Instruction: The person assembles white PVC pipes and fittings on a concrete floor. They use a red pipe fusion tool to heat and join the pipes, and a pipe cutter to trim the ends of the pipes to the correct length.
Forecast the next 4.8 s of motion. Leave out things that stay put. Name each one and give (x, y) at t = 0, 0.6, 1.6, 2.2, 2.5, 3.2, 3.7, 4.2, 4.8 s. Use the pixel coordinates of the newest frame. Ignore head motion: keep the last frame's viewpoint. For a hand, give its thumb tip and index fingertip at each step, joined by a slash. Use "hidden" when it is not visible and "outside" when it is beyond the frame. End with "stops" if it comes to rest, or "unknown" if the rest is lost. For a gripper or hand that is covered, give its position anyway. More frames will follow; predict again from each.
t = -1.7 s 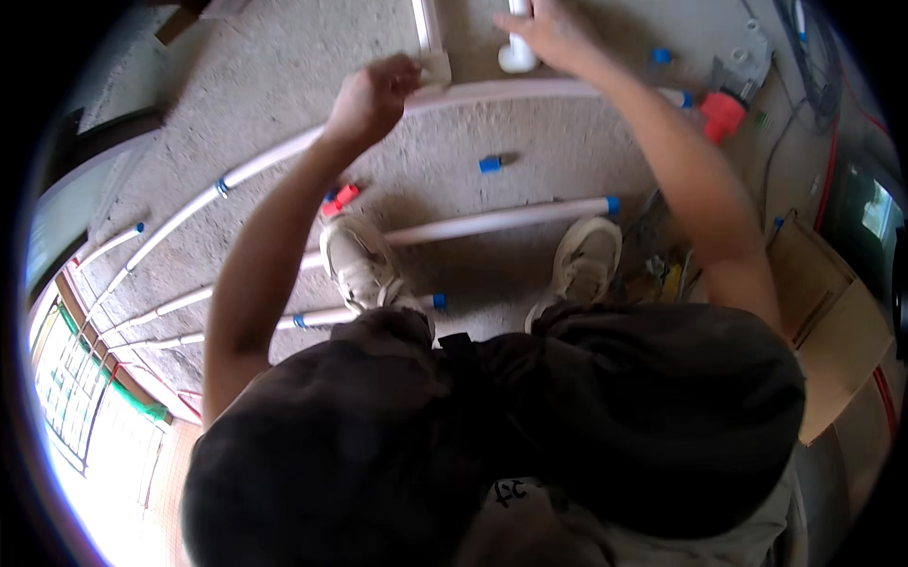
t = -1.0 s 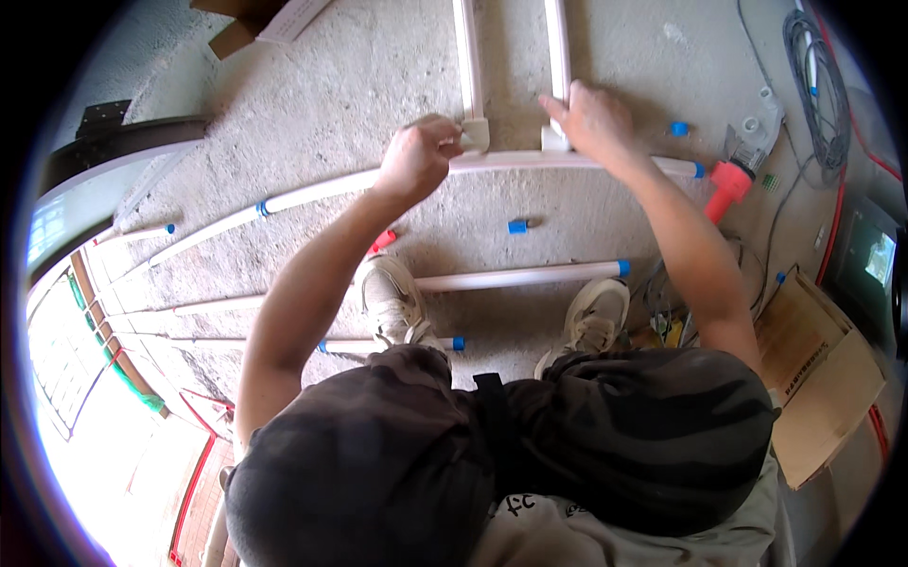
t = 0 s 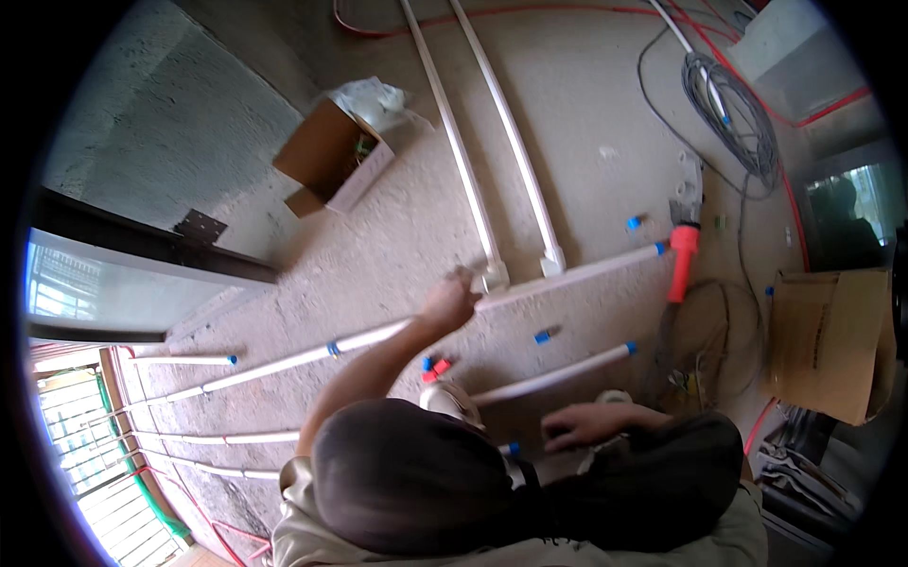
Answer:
white pipe with elbow fitting: (454, 135) (445, 103) (445, 103) (445, 103) (445, 103) (445, 103) (445, 103) (451, 102) (449, 113)
black pipe cutter: hidden hidden outside (314, 522) (298, 534) (651, 366) (639, 346) (593, 377) (579, 374)
left hand: (481, 300)/(475, 279) (542, 456)/(539, 414) outside (331, 534)/(328, 533) (314, 545)/(313, 546) (626, 450)/(616, 438) (623, 361)/(590, 355) (537, 287)/(528, 286) (515, 293)/(505, 289)
right hand: (550, 455)/(557, 446) (609, 391)/(607, 381) (645, 484)/(641, 477) outside outside (652, 400)/(620, 331) (651, 365)/(633, 369) (607, 412)/(603, 420) (579, 416)/(578, 413)

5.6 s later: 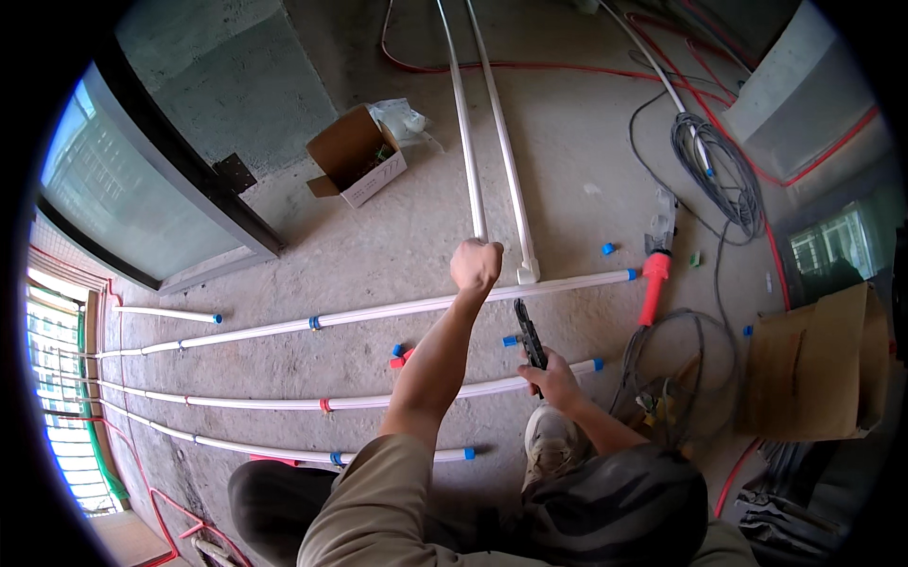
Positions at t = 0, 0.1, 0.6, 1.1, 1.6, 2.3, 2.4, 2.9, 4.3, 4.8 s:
white pipe with elbow fitting: (464, 125) (455, 124) (471, 124) (453, 128) (446, 125) (437, 132) (465, 136) (455, 142) (466, 194) (469, 191)
black pipe cutter: (531, 340) (527, 341) (536, 346) (529, 351) (528, 352) (506, 357) (524, 356) (515, 358) (539, 263) (534, 263)
left hand: (487, 251)/(481, 255) (483, 252)/(476, 257) (495, 256)/(487, 258) (487, 257)/(484, 259) (481, 263)/(479, 264) (463, 276)/(451, 274) (473, 279)/(464, 273) (471, 291)/(468, 277) stops
right hand: (518, 367)/(521, 358) (517, 369)/(520, 361) (527, 373)/(533, 370) (519, 376)/(523, 374) (516, 380)/(519, 375) (494, 386)/(502, 387) (502, 384)/(510, 385) (502, 387)/(508, 386) (546, 296)/(552, 276) (549, 290)/(552, 273)

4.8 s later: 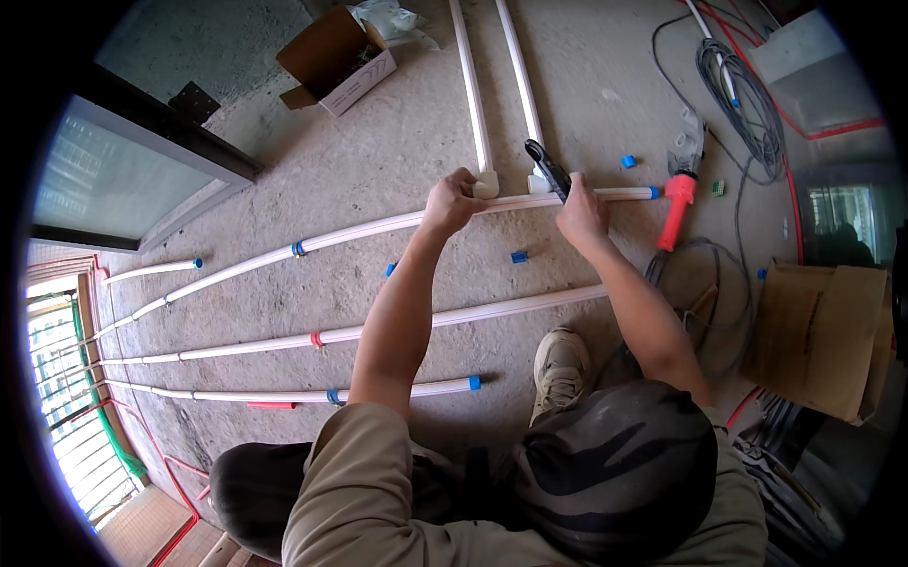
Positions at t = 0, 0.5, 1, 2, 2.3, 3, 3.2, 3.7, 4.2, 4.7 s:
black pipe cutter: (550, 172) (556, 171) (489, 245) (471, 234) (479, 225) (484, 227) (485, 228) (488, 229) (494, 229) (585, 176)
left hand: (484, 206)/(474, 188) (479, 204)/(466, 209) (475, 200)/(471, 202) (464, 206)/(459, 210) (472, 200)/(465, 203) (472, 210)/(469, 199) (472, 209)/(468, 197) (471, 209)/(470, 198) (477, 206)/(473, 194) (511, 176)/(495, 162)
right hand: (570, 204)/(574, 184) (571, 209)/(579, 186) (473, 274)/(479, 276) (456, 258)/(463, 257) (462, 252)/(474, 257) (466, 248)/(480, 259) (468, 248)/(482, 258) (470, 251)/(490, 258) (474, 244)/(487, 262) (605, 202)/(605, 191)

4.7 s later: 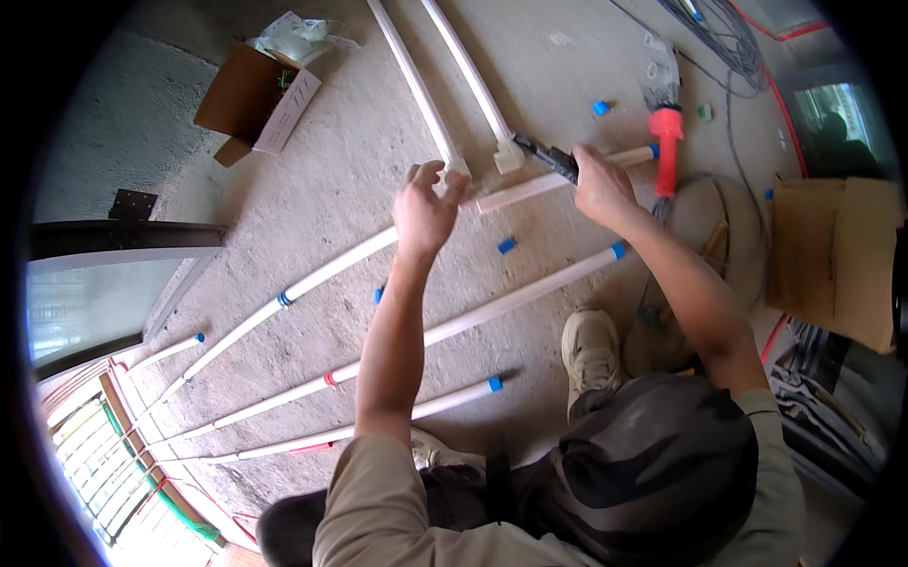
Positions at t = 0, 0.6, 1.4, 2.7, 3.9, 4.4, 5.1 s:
white pipe with elbow fitting: (411, 78) (394, 92) (385, 58) (371, 40) (367, 22) (368, 22) (370, 34)
white pipe with elbow fitting: (471, 74) (471, 74) (442, 31) (451, 43) (460, 26) (456, 26) (460, 37)
black pipe cutter: (550, 157) (704, 81) (489, 92) (523, 195) (549, 196) (553, 186) (549, 188)
longer blue-capped pipe offcut: (546, 183) (634, 21) (739, 189) stops
left hand: (464, 187)/(440, 174) (444, 199)/(437, 187) (443, 212)/(438, 203) (437, 218)/(434, 210) (445, 217)/(443, 210) stops
right hand: (581, 183)/(578, 169) (729, 119)/(732, 86) (503, 127)/(523, 115) (537, 223)/(543, 191) (569, 225)/(573, 197) (567, 222)/(568, 200) (559, 225)/(566, 206)

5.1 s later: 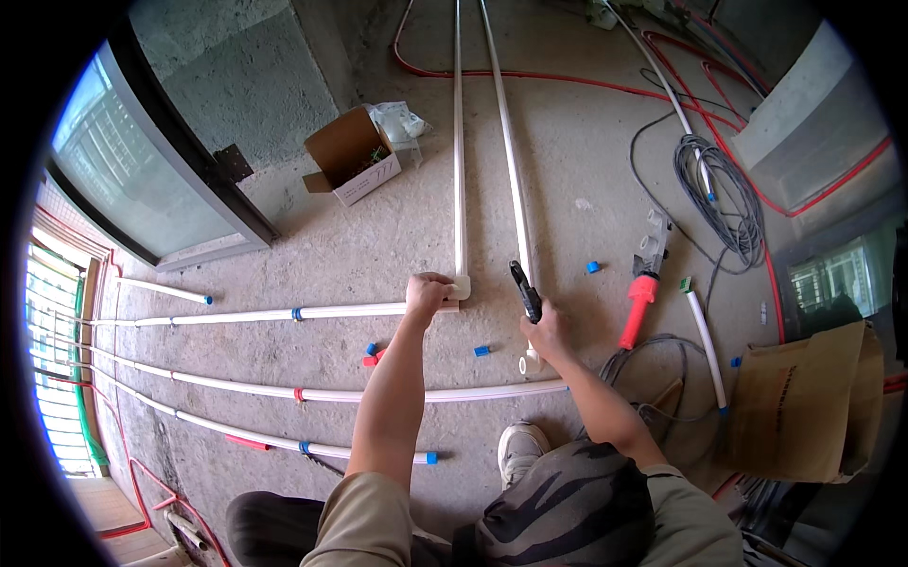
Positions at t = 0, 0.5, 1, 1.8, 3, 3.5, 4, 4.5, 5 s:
white pipe with elbow fitting: (460, 145) (461, 187) (463, 225) (461, 155) (464, 188) (467, 241) (468, 212) (472, 240) (475, 248)
white pipe with elbow fitting: (514, 173) (517, 224) (521, 262) (517, 187) (526, 228) (525, 275) (528, 253) (532, 277) (541, 278)
black pipe cutter: (526, 292) (519, 301) (522, 303) (522, 308) (527, 301) (530, 312) (535, 310) stops
left hand: (450, 290)/(450, 284) (443, 287)/(445, 284) (455, 285)/(456, 282) (451, 291)/(451, 286) (453, 285)/(454, 280) (457, 288)/(458, 284) (458, 290)/(458, 287) (457, 289)/(459, 284) (506, 344)/(503, 333)
right hand: (524, 318)/(535, 309) (516, 318)/(530, 308) (521, 326)/(537, 318) (522, 330)/(538, 315) (519, 331)/(541, 317) (523, 339)/(540, 332) (526, 343)/(545, 336) (527, 342)/(545, 335) (534, 337)/(553, 329)

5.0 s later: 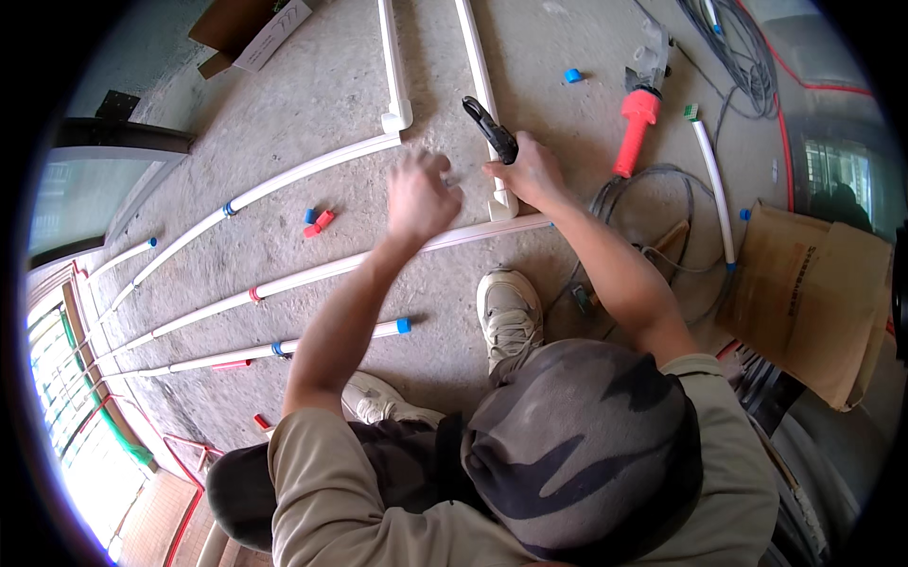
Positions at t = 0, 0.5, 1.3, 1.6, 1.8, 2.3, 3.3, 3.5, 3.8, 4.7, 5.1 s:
white pipe with elbow fitting: (482, 85) (486, 87) (479, 113) stops
black pipe cutter: (492, 132) (493, 126) (529, 155) (520, 189) (518, 205) (529, 281) (507, 268) (501, 275) (501, 276) (493, 283) (661, 260)
left hand: (447, 184)/(441, 169) (498, 222)/(478, 215) (500, 224)/(482, 222) (497, 224)/(481, 223) (497, 228)/(481, 230) (495, 238)/(484, 238) (481, 250)/(482, 240) (474, 255)/(477, 244) (475, 258)/(476, 249) (464, 264)/(464, 258) (468, 258)/(462, 255)
right hand: (488, 168)/(515, 152) (489, 160)/(516, 148) (534, 187)/(548, 173) (551, 218)/(553, 199) (550, 228)/(551, 209) (511, 316)/(523, 303) (488, 294)/(500, 293) (483, 300)/(497, 297) (481, 301)/(497, 296) (470, 300)/(487, 311) (636, 277)/(655, 279)

